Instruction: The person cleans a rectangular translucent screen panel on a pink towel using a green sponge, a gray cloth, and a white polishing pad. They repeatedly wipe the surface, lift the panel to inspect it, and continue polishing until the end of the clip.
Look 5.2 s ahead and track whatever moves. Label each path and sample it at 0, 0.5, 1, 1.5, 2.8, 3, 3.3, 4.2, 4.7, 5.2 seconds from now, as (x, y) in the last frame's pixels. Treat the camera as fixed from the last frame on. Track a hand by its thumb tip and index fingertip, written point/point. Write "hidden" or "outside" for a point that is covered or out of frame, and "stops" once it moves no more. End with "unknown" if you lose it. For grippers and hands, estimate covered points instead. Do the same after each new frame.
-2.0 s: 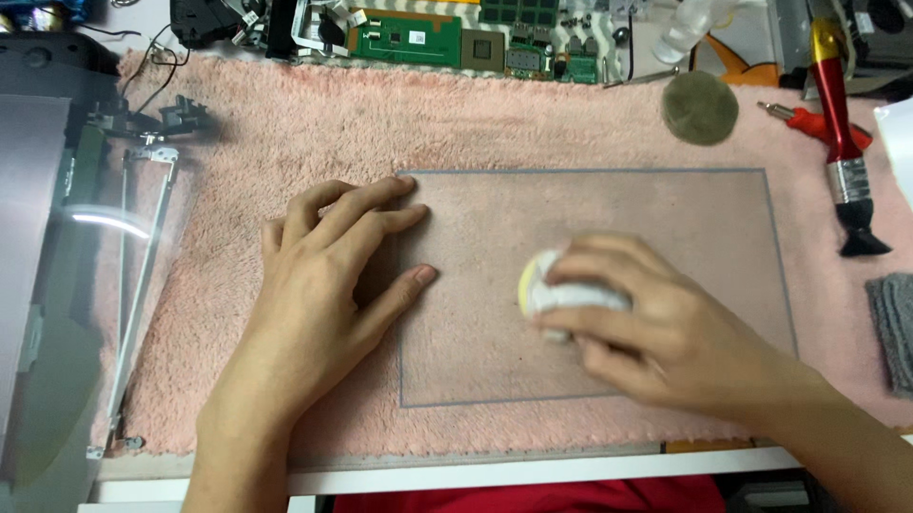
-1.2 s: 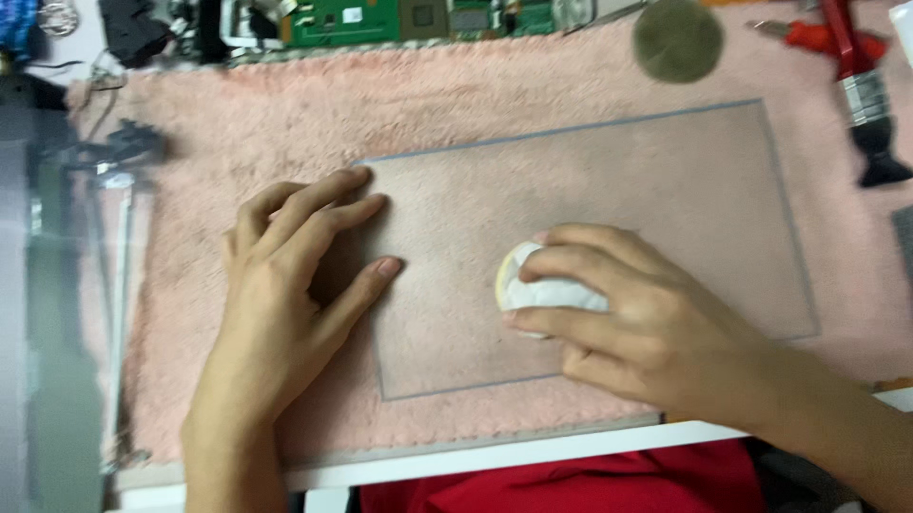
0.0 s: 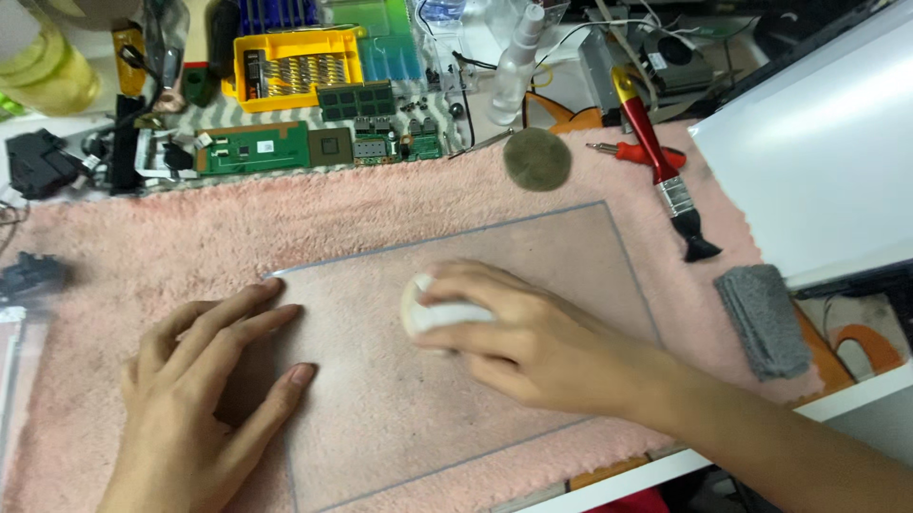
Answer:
round white and yellow polishing pad: (442, 311) (508, 252) (506, 321) (562, 321) (557, 362) (563, 258) (565, 248) (583, 305) (643, 322) (513, 398)
left hand: (304, 383)/(293, 316) (306, 382)/(295, 313) (306, 381)/(294, 313) (311, 379)/(298, 311) (301, 383)/(293, 316) (305, 378)/(295, 314) (303, 374)/(290, 309) (281, 355)/(270, 297) (291, 361)/(262, 310) (299, 365)/(315, 346)
right hand: (463, 339)/(422, 333) (509, 296)/(478, 281) (524, 349)/(488, 342) (563, 359)/(528, 352) (576, 386)/(550, 379) (561, 310)/(542, 287) (557, 290)/(535, 274) (594, 330)/(566, 317) (629, 365)/(615, 352) (517, 441)/(490, 423)

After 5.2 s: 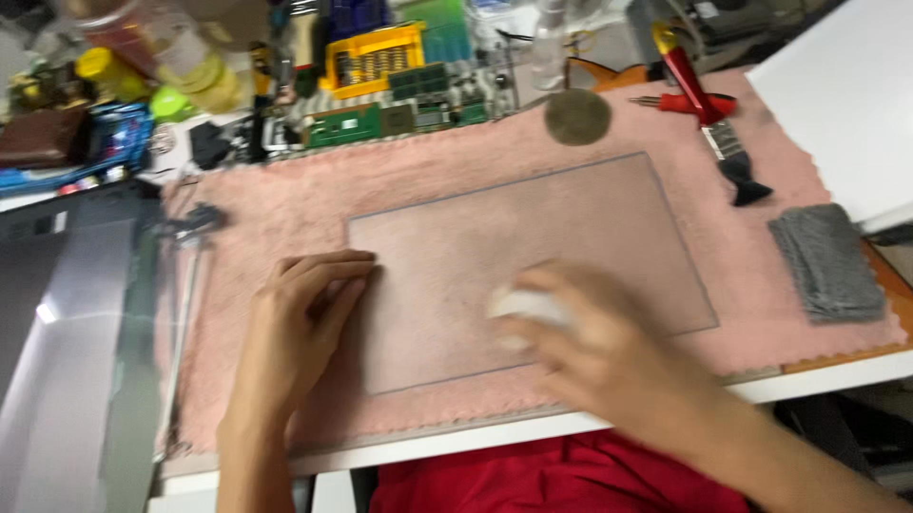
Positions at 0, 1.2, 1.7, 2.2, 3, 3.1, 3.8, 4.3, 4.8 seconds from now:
round white and yellow polishing pad: (531, 313) (620, 313) (633, 305) (387, 333) (581, 277) (477, 288) (657, 242) (414, 268) (595, 215)
left hand: (364, 281)/(377, 270) (388, 295)/(381, 286) (359, 281)/(373, 266) (362, 283)/(370, 263) (349, 277)/(371, 261) (345, 275)/(360, 246) (359, 287)/(346, 234) (402, 349)/(349, 234) (398, 348)/(340, 224)
right hand: (534, 352)/(508, 331) (602, 334)/(587, 309) (618, 308)/(613, 272) (376, 365)/(374, 337) (565, 297)/(569, 242) (472, 319)/(475, 271) (641, 257)/(633, 239) (413, 300)/(398, 264) (585, 237)/(566, 214)

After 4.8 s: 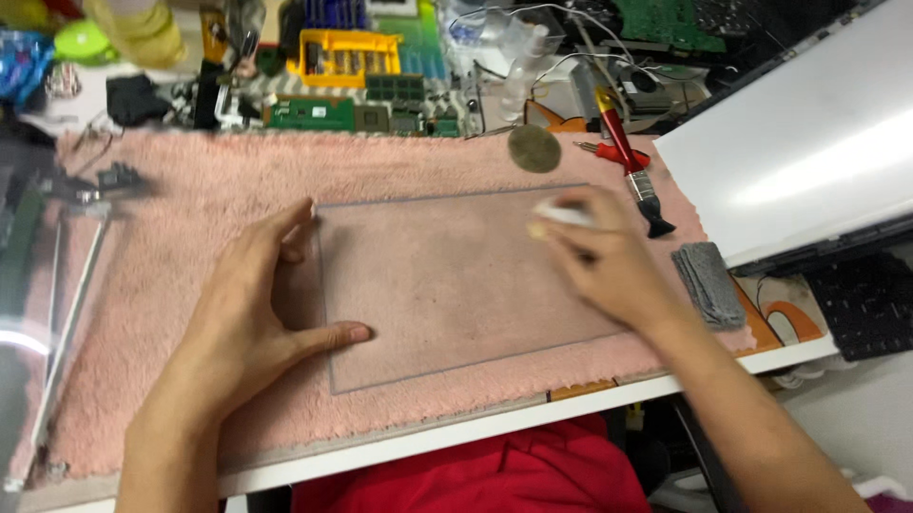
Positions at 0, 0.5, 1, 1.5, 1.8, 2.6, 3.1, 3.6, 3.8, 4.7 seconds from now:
translucent rectangular screen panel: (468, 276) (468, 276) (468, 276) (468, 276) (468, 276) (458, 252) (477, 268) (407, 272) (402, 274) (394, 275)
round white and yellow polishing pad: (561, 221) (412, 224) (519, 207) (620, 167) (568, 140) (558, 130) (558, 130) (558, 130) (540, 140) (556, 244)
left hand: (363, 340)/(307, 203) (371, 338)/(306, 202) (362, 341)/(300, 207) (368, 317)/(309, 228) (338, 293)/(283, 227) (259, 280)/(265, 243) (268, 287)/(277, 246) (239, 290)/(249, 246) (236, 290)/(248, 249) (233, 292)/(234, 254)
right hand: (540, 244)/(526, 222) (403, 248)/(390, 216) (502, 232)/(484, 208) (591, 190)/(585, 170) (544, 153)/(542, 121) (677, 211)/(629, 196) (693, 247)/(652, 212) (620, 196)/(612, 167) (515, 159)/(526, 108) (553, 279)/(525, 231)

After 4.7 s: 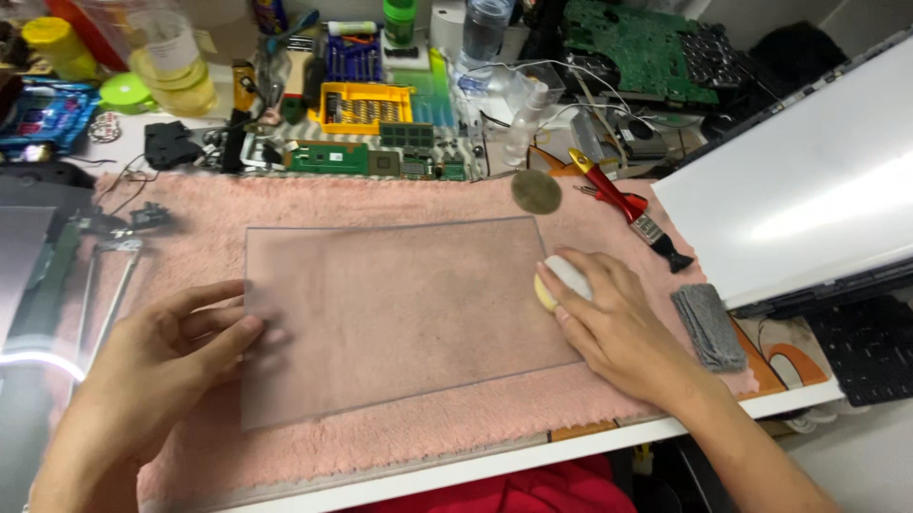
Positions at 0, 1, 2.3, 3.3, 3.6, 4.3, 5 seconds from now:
translucent rectangular screen panel: (407, 311) (403, 295) (435, 311) stops
round white and yellow polishing pad: (564, 285) (635, 254) (621, 253) (382, 262) (559, 248) (322, 291) (606, 257)
left hand: (255, 324)/(257, 287) (242, 322)/(248, 287) (281, 325)/(289, 297) (288, 325)/(267, 286) (286, 327)/(264, 287) (286, 321)/(269, 293) (278, 325)/(264, 293)
right hand: (560, 317)/(534, 271) (613, 294)/(604, 244) (602, 263)/(608, 231) (394, 298)/(363, 257) (548, 274)/(534, 238) (315, 328)/(298, 298) (585, 277)/(581, 248)

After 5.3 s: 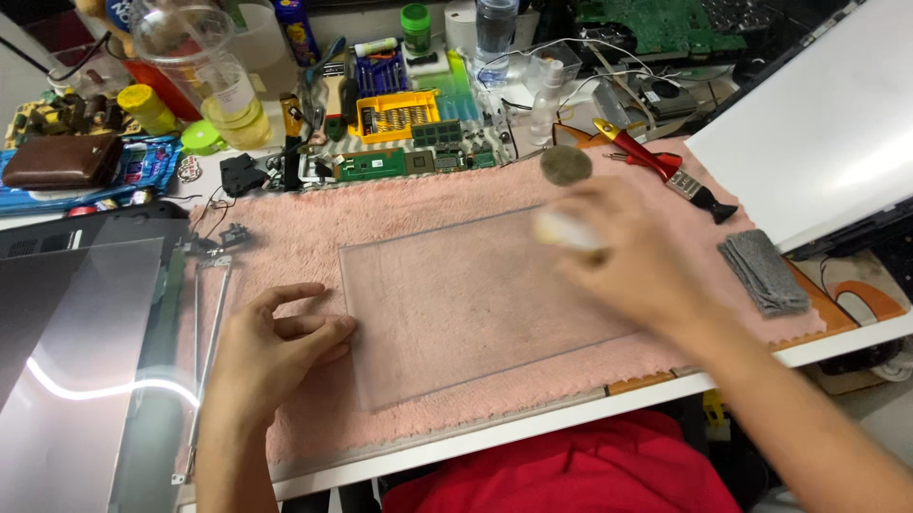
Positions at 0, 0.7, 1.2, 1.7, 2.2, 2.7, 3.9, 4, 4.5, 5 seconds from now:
translucent rectangular screen panel: (482, 295) (480, 298) (494, 292) (485, 296) (493, 296) (466, 299) (489, 270) (485, 274) (472, 271) (478, 266)
round white and yellow polishing pad: (565, 231) (544, 262) (446, 314) (627, 285) (392, 371) (693, 269) (682, 201) stops
left hand: (347, 320)/(331, 292) (348, 325)/(332, 301) (352, 327)/(333, 295) (353, 330)/(339, 299) (352, 328)/(342, 301) (341, 327)/(341, 298) (327, 319)/(325, 301) (323, 318)/(321, 301) (312, 319)/(313, 296) (309, 318)/(312, 293)
right hand: (564, 260)/(549, 208) (553, 290)/(522, 270) (449, 351)/(422, 320) (624, 304)/(611, 292) (402, 416)/(369, 393) (671, 294)/(656, 284) (648, 320)/(637, 198) (648, 310)/(634, 204) (686, 284)/(650, 218) (680, 292)/(633, 239)

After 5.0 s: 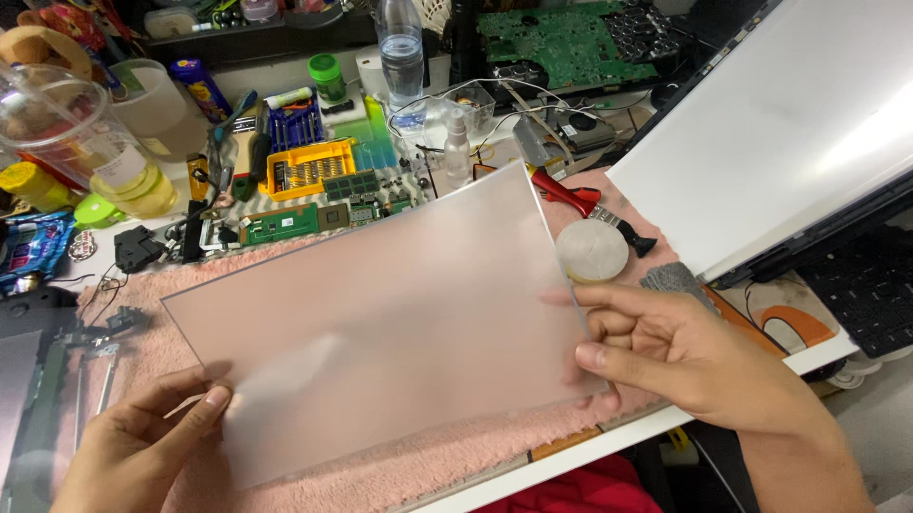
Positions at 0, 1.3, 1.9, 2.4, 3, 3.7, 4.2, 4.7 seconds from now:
translucent rectangular screen panel: (392, 331) (396, 332) (394, 329) (384, 324) (413, 320) (409, 360) (419, 357) (444, 353)
round white and yellow polishing pad: (592, 251) (592, 251) (592, 251) (592, 251) (592, 251) (579, 249) (585, 249) (353, 320)
left hand: (221, 399)/(227, 367) (220, 401)/(230, 371) (222, 399)/(229, 370) (213, 397)/(224, 374) (229, 390)/(236, 362) (239, 397)/(267, 390) (265, 371)/(248, 346) (297, 368)/(277, 351)
right hand: (583, 355)/(540, 296) (589, 352)/(543, 295) (565, 357)/(529, 288) (602, 311)/(569, 272) (585, 311)/(571, 282) (571, 276)/(563, 272) (569, 273)/(573, 228) (356, 357)/(329, 304)

